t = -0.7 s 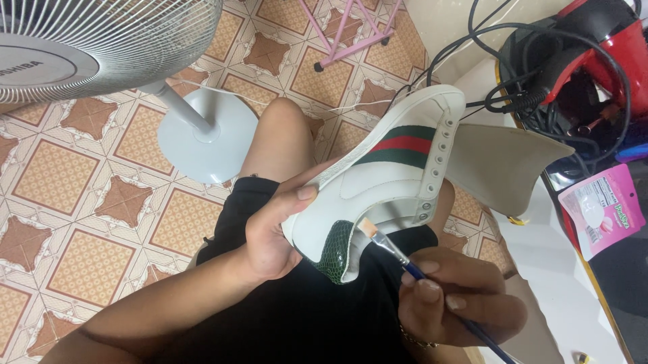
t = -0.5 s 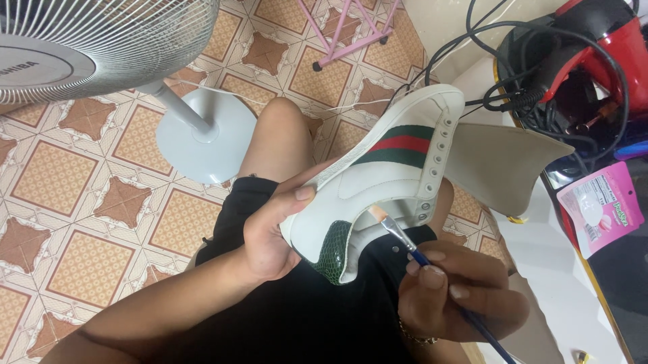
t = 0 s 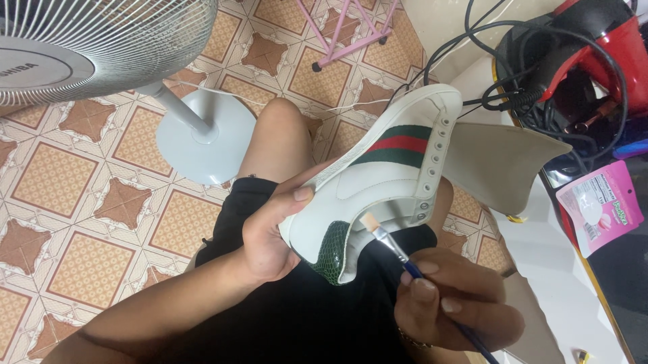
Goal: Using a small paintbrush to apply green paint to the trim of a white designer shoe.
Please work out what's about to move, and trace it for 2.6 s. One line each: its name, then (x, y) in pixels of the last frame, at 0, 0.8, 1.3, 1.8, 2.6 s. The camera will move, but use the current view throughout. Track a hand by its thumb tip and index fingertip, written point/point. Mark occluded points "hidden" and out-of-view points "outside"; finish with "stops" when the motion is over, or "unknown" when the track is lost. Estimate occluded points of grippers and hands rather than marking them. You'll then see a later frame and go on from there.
small blue-handled paintbrush: (420, 277) (415, 279) (430, 274) (425, 270) (438, 273)
right hand: (426, 274)/(467, 290) (421, 277)/(459, 297) stops

